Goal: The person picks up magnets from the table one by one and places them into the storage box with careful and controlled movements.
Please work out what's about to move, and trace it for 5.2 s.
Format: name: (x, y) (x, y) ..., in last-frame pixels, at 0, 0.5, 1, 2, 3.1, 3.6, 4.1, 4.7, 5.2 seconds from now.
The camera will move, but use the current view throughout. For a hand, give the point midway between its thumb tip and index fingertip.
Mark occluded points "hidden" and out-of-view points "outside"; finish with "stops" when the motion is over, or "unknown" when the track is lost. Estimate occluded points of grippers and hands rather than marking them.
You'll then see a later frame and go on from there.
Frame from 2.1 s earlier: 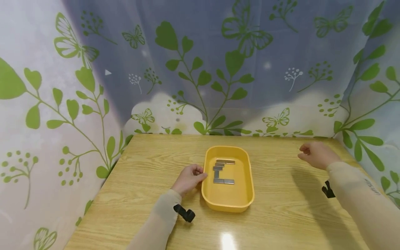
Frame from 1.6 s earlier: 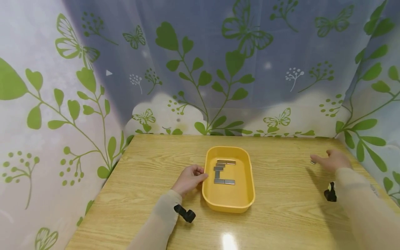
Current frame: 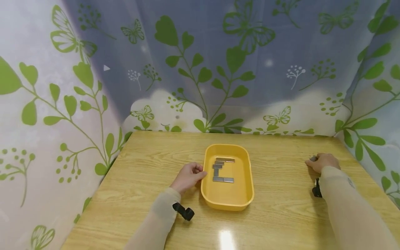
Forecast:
small silver rectangular magnet: (313, 159) (314, 158) (310, 160) hidden hidden (273, 186) (272, 186) (269, 184) (269, 183)
right hand: (306, 156) (306, 157) (303, 160) (281, 173) (266, 185) (272, 184) stops

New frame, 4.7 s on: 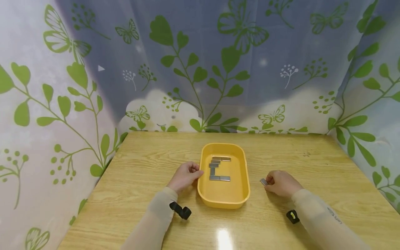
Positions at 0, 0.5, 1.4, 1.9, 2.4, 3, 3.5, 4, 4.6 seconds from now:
small silver rectangular magnet: (264, 182) (264, 180) (264, 180) (264, 180) (265, 181) (268, 182) (272, 182) (272, 183) (267, 175)

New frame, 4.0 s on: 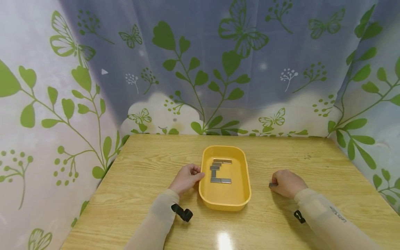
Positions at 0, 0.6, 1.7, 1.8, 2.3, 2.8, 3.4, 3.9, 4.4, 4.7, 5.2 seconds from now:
small silver rectangular magnet: (273, 185) (268, 177) (240, 175) (238, 175) (226, 179) hidden hidden hidden hidden hidden (215, 191)
right hand: (269, 185) (264, 177) (239, 175) (237, 176) (226, 179) (218, 183) (215, 185) stops

